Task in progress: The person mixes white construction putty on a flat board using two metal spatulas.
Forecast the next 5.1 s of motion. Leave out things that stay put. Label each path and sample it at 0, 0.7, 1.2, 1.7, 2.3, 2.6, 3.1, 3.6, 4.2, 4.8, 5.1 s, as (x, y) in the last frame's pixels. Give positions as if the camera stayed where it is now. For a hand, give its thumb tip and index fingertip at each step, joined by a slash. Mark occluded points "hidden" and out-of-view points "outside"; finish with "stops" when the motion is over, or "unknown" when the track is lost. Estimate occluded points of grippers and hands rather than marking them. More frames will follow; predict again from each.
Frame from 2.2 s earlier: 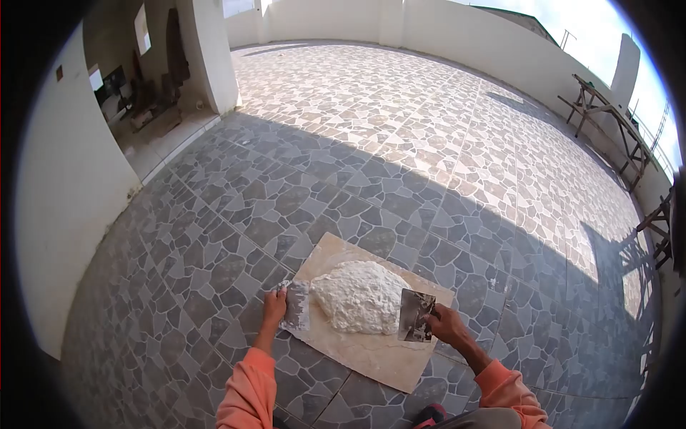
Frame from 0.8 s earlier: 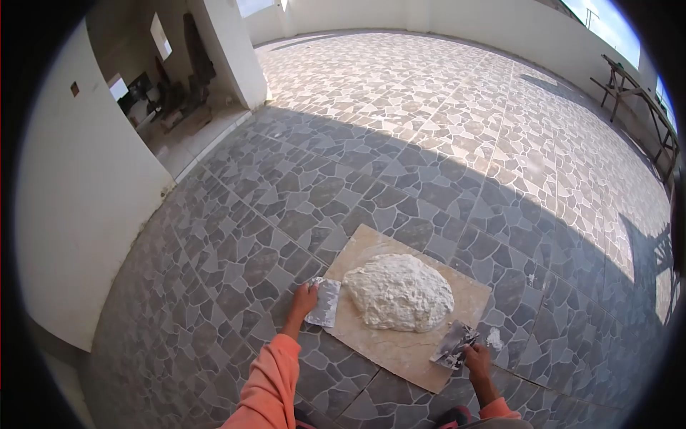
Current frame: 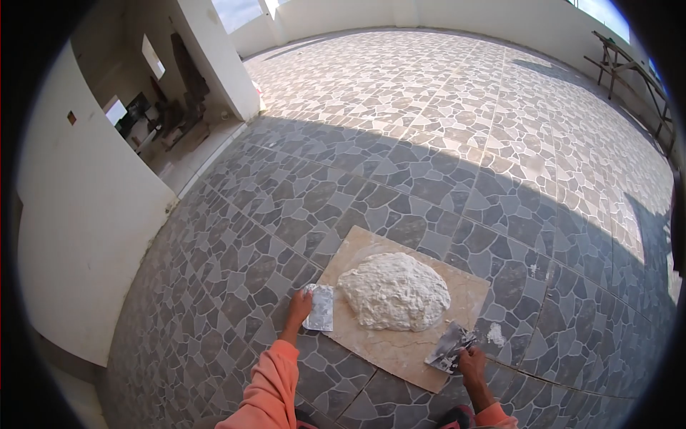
beige tile board with white putty: (399, 306) (399, 307) (400, 311) (399, 317) (406, 322) (423, 315) (547, 327) outside outside outside outside
putty-coated metal spatula: (318, 308) (318, 308) (316, 313) (316, 315) (326, 326) (324, 327) (57, 332) hidden outside outside outside
darker metal spatula: (450, 347) (453, 345) (459, 344) (464, 344) (481, 341) (527, 332) hidden hidden outside outside outside
left hand: (310, 291)/(306, 291) (311, 292)/(305, 293) (310, 296)/(309, 305) (306, 300)/(303, 309) (312, 308)/(308, 322) (304, 306)/(307, 323) unknown
right hand: (460, 350)/(462, 359) (462, 345)/(461, 349) (471, 343)/(469, 347) (477, 341)/(478, 350) (494, 340)/(490, 351) (547, 329)/(541, 340) unknown

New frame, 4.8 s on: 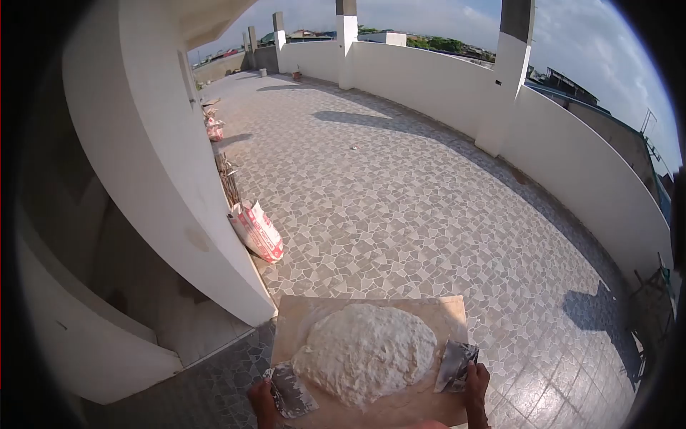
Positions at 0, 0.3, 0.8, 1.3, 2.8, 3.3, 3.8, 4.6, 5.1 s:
beige tile board with white putty: (369, 360) (352, 261) (314, 160) (309, 122) (283, 82) (279, 76) (272, 73) (269, 70) (265, 69)
putty-coated metal spatula: (289, 390) (287, 295) (274, 187) (277, 140) (269, 91) (265, 83) (261, 77) (258, 74) (256, 75)
darker metal spatula: (457, 367) (425, 269) (363, 161) (344, 121) (301, 79) (294, 75) (285, 72) (280, 69) (275, 66)
left hand: (266, 380)/(270, 390) (267, 284)/(272, 295) (260, 182)/(263, 189) (267, 136)/(268, 140) (264, 89)/(265, 91) (260, 82)/(261, 83) (258, 76)/(258, 77) (256, 73)/(256, 74) (253, 75)/(253, 75)
right hand: (470, 362)/(468, 376) (439, 267)/(441, 280) (369, 157)/(372, 166) (349, 117)/(350, 123) (304, 77)/(305, 79) (296, 73)/(297, 74) (286, 70)/(288, 72) (282, 68)/(282, 69) (276, 65)/(277, 66)

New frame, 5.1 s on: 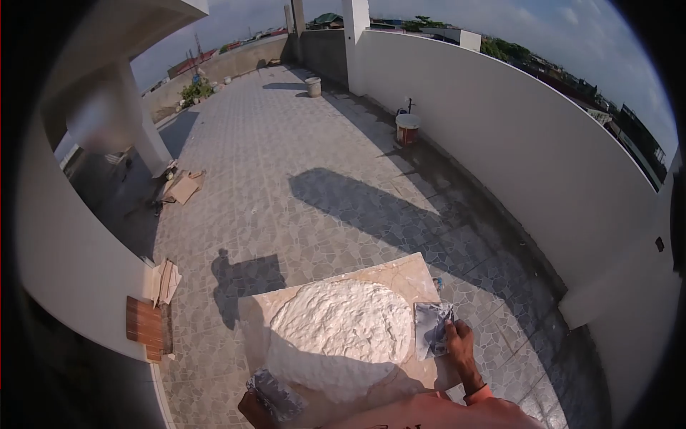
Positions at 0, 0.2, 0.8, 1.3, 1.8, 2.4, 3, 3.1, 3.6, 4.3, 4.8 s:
beige tile board with white putty: (343, 339) (339, 259) (312, 149) (297, 114) (285, 97) (278, 84) (279, 76) (279, 74) (281, 70) (294, 64) (303, 70)
putty-coated metal spatula: (275, 395) (269, 307) (265, 184) (261, 141) (257, 114) (257, 97) (260, 85) (259, 83) (262, 77) (278, 66) (296, 67)
darker metal spatula: (433, 329) (420, 261) (359, 146) (331, 108) (312, 94) (300, 80) (296, 74) (295, 71) (293, 69) (301, 65) (302, 76)
left hand: (251, 391)/(257, 400) (247, 302)/(252, 312) (252, 180)/(256, 184) (251, 138)/(252, 142) (249, 112)/(251, 114) (251, 95)/(251, 97) (255, 82)/(255, 84) (255, 82)/(256, 83) (259, 74)/(259, 75) (277, 63)/(277, 64) (297, 65)/(297, 66)
right hand: (447, 322)/(450, 336) (433, 257)/(436, 273) (368, 139)/(373, 149) (337, 103)/(339, 109) (316, 91)/(317, 95) (304, 77)/(305, 80) (299, 71)/(299, 74) (298, 69)/(298, 71) (296, 67)/(295, 68) (303, 65)/(301, 65) (303, 76)/(300, 76)

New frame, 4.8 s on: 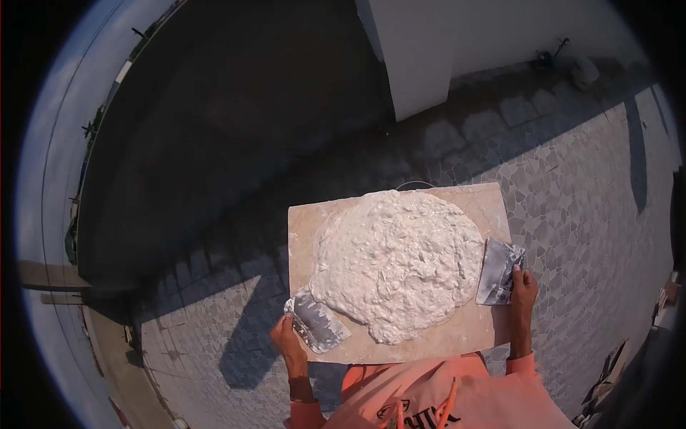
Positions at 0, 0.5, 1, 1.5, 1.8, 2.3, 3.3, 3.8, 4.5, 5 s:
beige tile board with white putty: (399, 272) (383, 274) (397, 270) (384, 268) (398, 267) (398, 266) (391, 258) (389, 256) (382, 259) (382, 261)
putty-coated metal spatula: (316, 323) (300, 316) (316, 310) (303, 307) (318, 310) (320, 310) (320, 311) (320, 309) (320, 310) (317, 301)
darker metal spatula: (499, 272) (479, 285) (489, 283) (482, 284) (496, 280) (495, 277) (407, 173) (396, 176) (385, 187) (389, 193)
left hand: (286, 315)/(297, 316) (272, 309)/(279, 317) (289, 305)/(296, 311) (275, 300)/(283, 305) (288, 304)/(297, 308) (293, 300)/(300, 312) (296, 302)/(301, 314) (294, 301)/(300, 313) (294, 302)/(301, 307) (292, 291)/(299, 299)
right hand: (516, 268)/(517, 285) (496, 278)/(494, 292) (504, 284)/(504, 300) (499, 283)/(495, 297) (512, 279)/(507, 289) (509, 277)/(507, 285) (422, 165)/(412, 160) (402, 165)/(401, 166) (420, 191)/(397, 175) (425, 218)/(400, 197)

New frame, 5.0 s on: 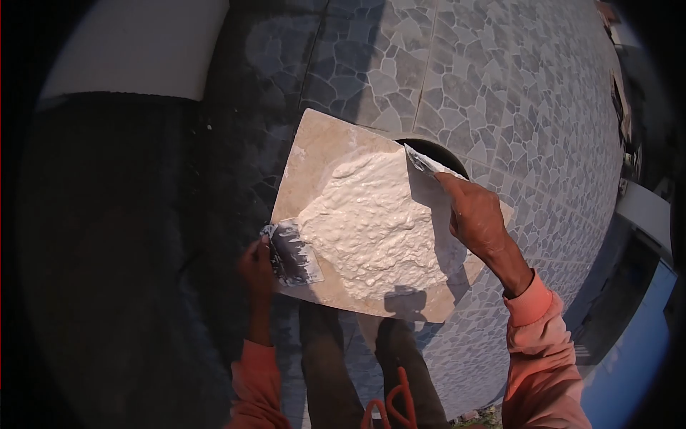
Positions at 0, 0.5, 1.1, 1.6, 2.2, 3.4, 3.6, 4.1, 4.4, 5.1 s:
putty-coated metal spatula: (293, 253) (292, 250) (293, 251) (292, 252) (294, 258) (284, 284) (311, 312) (442, 301) (436, 291) (410, 297)
darker metal spatula: (428, 164) (413, 210) (504, 206) (468, 174) (420, 160) (449, 244) (434, 266) (449, 295) (462, 313) (460, 124)
left hand: (264, 239)/(269, 247) (266, 241)/(273, 244) (266, 237)/(272, 256) (263, 239)/(272, 252) (265, 245)/(271, 267) (257, 284)/(262, 283) (286, 308)/(284, 303) (439, 312)/(436, 307) (431, 308)/(428, 301) (404, 316)/(401, 309)
right hand: (458, 210)/(443, 178) (439, 243)/(428, 219) (519, 218)/(516, 205) (492, 177)/(485, 170) (451, 169)/(438, 152) (471, 251)/(467, 242) (457, 274)/(453, 264) (452, 322)/(448, 313) (478, 332)/(471, 321) (494, 125)/(475, 110)

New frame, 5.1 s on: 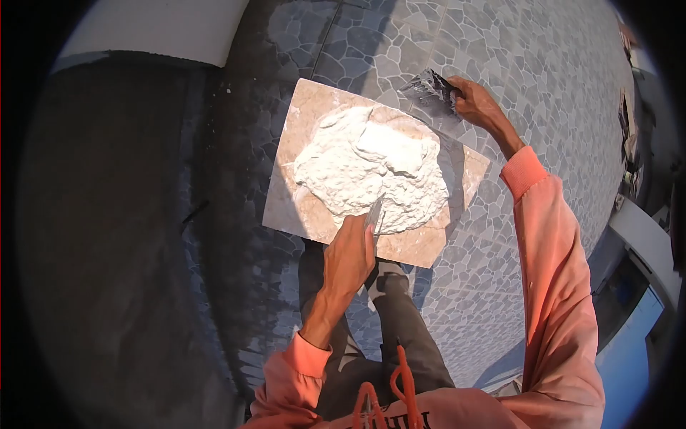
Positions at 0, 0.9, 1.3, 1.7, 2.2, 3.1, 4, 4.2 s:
putty-coated metal spatula: (374, 214) (380, 216) (372, 216) (364, 228) (351, 238) (364, 206) (399, 219) (384, 248)
darker metal spatula: (430, 93) (402, 99) (398, 129) (402, 107) (394, 101) (379, 144) (448, 228) (455, 247)
left hand: (369, 230)/(367, 224) (375, 230)/(372, 223) (368, 229)/(364, 223) (360, 240)/(355, 237) (347, 248)/(343, 245) (359, 202)/(354, 201) (383, 237)/(388, 225) (365, 261)/(386, 246)
right hand: (457, 95)/(444, 84) (432, 107)/(418, 94) (427, 139)/(417, 126) (424, 106)/(423, 101) (412, 94)/(410, 91) (409, 157)/(401, 150) (463, 244)/(459, 244) (478, 275)/(475, 259)

